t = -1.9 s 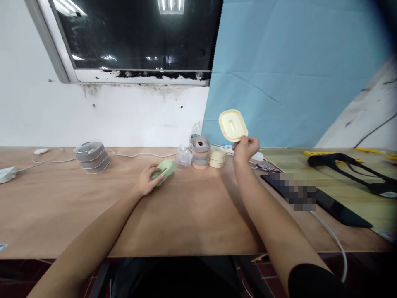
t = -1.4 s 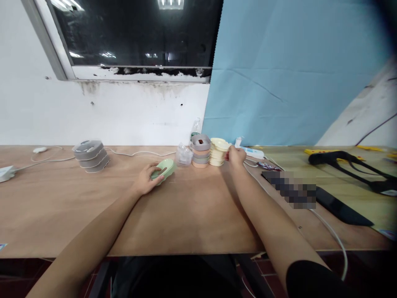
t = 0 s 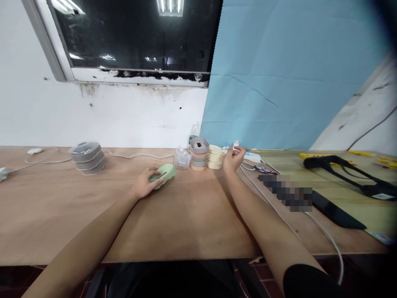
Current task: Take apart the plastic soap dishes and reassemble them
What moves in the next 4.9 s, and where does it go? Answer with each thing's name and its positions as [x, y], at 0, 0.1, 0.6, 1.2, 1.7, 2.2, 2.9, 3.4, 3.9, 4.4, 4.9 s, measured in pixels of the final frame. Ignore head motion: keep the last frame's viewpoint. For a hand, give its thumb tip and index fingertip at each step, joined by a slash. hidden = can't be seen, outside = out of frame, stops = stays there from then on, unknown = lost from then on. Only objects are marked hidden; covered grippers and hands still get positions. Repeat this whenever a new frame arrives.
green soap dish: [164, 173] [163, 172] [159, 179] [170, 182] [176, 181] [197, 177] [203, 176] [219, 176] stops
gray soap dish: [86, 153] [86, 153] [86, 153] [86, 153] [86, 153] [90, 150] [107, 145] [178, 186] [180, 193] stops
clear soap dish lid: [84, 147] [84, 147] [84, 147] [84, 147] [84, 147] [87, 145] [105, 140] [179, 178] [181, 174] [162, 161] [161, 166]
cream soap dish tray: hidden hidden hidden hidden hidden hidden hidden [178, 195] [178, 204] stops
left hand: [162, 179]/[161, 175] [160, 173]/[160, 175] [150, 164]/[166, 176] [142, 163]/[142, 166] [103, 158]/[72, 153] [100, 154]/[75, 149] [115, 154]/[96, 143] [171, 195]/[171, 172] [167, 190]/[168, 173] [155, 167]/[157, 168] [162, 168]/[155, 165]
right hand: [229, 149]/[232, 148] [222, 151]/[227, 148] [176, 183]/[171, 180] [178, 185]/[184, 184] [180, 182]/[184, 180] [198, 176]/[203, 176] [205, 167]/[205, 169] [188, 187]/[184, 172] [188, 180]/[185, 168] [183, 180]/[181, 167] [180, 187]/[179, 184]

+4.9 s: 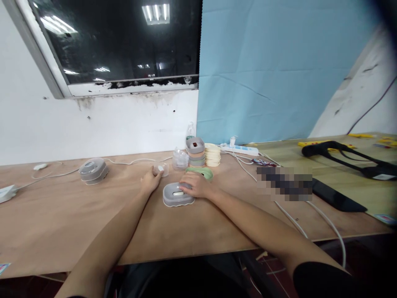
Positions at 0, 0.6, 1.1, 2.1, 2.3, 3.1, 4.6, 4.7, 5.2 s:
gray soap dish: [178, 194] [178, 194] [175, 183] [177, 176] [179, 177] [200, 172] stops
cream soap dish tray: [179, 204] [179, 204] [178, 192] [178, 193] [178, 193] [181, 188] [177, 180] stops
left hand: [162, 171]/[155, 169] [161, 172]/[157, 168] [174, 191]/[173, 174] [166, 170]/[165, 166] [169, 172]/[172, 170] [182, 194]/[180, 185] [175, 184]/[169, 172] [174, 183]/[168, 172] [109, 166]/[87, 162]
right hand: [180, 188]/[179, 185] [182, 202]/[179, 189] [180, 189]/[181, 188] [180, 188]/[177, 181] [179, 190]/[177, 180] [200, 177]/[205, 173] [197, 178]/[199, 170] [196, 177]/[198, 170] [196, 173]/[198, 171]

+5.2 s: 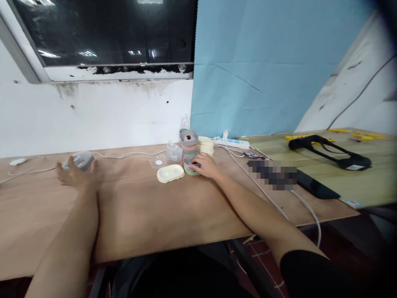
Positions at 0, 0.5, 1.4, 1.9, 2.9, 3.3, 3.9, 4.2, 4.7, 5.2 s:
gray soap dish: [82, 161] [83, 158] [167, 176] [174, 190] [166, 177] [168, 178] [168, 178] [167, 177] [169, 173] [167, 163]
clear soap dish lid: [79, 157] [79, 152] [169, 165] [161, 159] [149, 148] [138, 146] [157, 159] stops
cream soap dish tray: hidden hidden [168, 187] [173, 201] [166, 185] [167, 184] [167, 183] [166, 183] [166, 179] [163, 174]
left hand: [98, 160]/[73, 156] [92, 162]/[67, 158] [161, 185]/[156, 160] [167, 196]/[162, 162] [160, 178]/[154, 160] [148, 165]/[148, 157] [158, 165]/[156, 161] [154, 163]/[152, 157] [146, 162]/[151, 158] [174, 176]/[150, 155]
right hand: [190, 166]/[192, 164] [191, 163]/[193, 159] [185, 171]/[179, 159] unknown

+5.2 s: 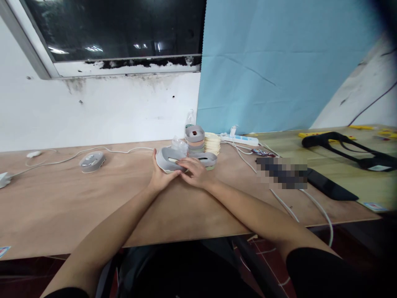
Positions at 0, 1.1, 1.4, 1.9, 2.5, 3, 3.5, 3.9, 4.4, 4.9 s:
gray soap dish: [171, 159] [174, 155] [184, 147] [201, 139] [203, 150] [200, 155] stops
cream soap dish tray: [168, 170] [169, 166] [166, 160] [175, 165] [175, 166] [175, 166] [174, 169] [170, 169] stops
gray soap dish: [92, 163] [92, 163] [92, 163] [92, 163] [92, 163] [92, 163] [92, 163] [95, 159] [103, 159] [118, 160]
clear soap dish lid: [91, 157] [91, 157] [91, 157] [91, 157] [91, 157] [91, 157] [91, 157] [94, 155] [101, 156] [115, 155]
left hand: [179, 172]/[154, 150] [178, 172]/[154, 148] [174, 169]/[159, 146] [176, 174]/[178, 168] [176, 176]/[179, 168] [176, 177]/[178, 169] [171, 167]/[170, 160] [108, 160]/[97, 156] [118, 160]/[109, 157] unknown
right hand: [181, 173]/[176, 164] [190, 163]/[183, 158] [198, 156]/[192, 154] [219, 147]/[212, 149] [208, 155]/[214, 155] [211, 157]/[210, 154] [212, 152]/[211, 154] stops

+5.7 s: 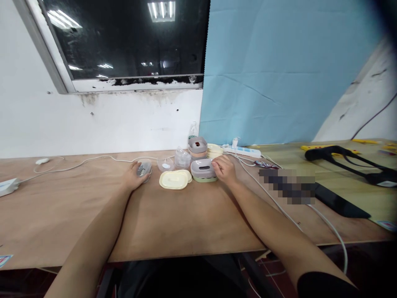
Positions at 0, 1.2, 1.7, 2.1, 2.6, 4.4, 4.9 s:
gray soap dish: [143, 170] [135, 175] [135, 175] [144, 171] [157, 161] [161, 164] [177, 170]
clear soap dish lid: [143, 165] [155, 161] [168, 163] stops
cream soap dish tray: hidden hidden hidden hidden [157, 161] [174, 182] [183, 184]
left hand: [147, 173]/[141, 163] [144, 158]/[144, 156] [160, 159]/[154, 156] [151, 173]/[140, 165] [164, 174]/[151, 158] [168, 178]/[152, 158] [179, 186]/[164, 162]
right hand: [213, 163]/[211, 166] [211, 165]/[209, 168] [211, 165]/[209, 167] [210, 165]/[209, 168] [193, 176]/[193, 175] [176, 185]/[178, 183] [183, 182]/[188, 170]

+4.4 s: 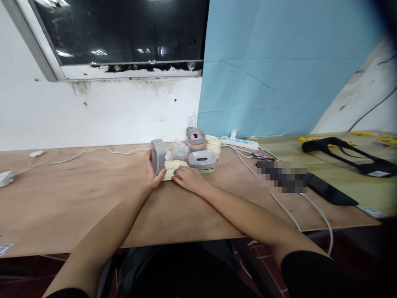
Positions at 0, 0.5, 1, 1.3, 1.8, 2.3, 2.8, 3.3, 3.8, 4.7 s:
gray soap dish: [158, 156] [174, 161] [209, 142] [206, 152] [202, 153] [195, 157] [204, 153] [227, 145] [231, 155] [233, 165]
cream soap dish tray: [171, 174] [181, 175] [174, 171] [174, 172] [166, 171] [165, 168] [162, 171] stops
left hand: [165, 169]/[149, 150] [176, 177]/[161, 154] [174, 175]/[173, 166] [176, 179]/[175, 171] [174, 180]/[177, 175] [174, 177]/[184, 172] [175, 180]/[179, 172] [176, 181]/[179, 172] [175, 179]/[179, 171] [172, 175]/[172, 173]
right hand: [174, 176]/[176, 175] [181, 173]/[185, 161] [203, 155]/[197, 149] [198, 159]/[194, 156] [194, 161]/[190, 159] [190, 163]/[188, 163] [200, 154]/[201, 156] [236, 142]/[234, 145] [236, 152]/[236, 153] [197, 165]/[197, 167]

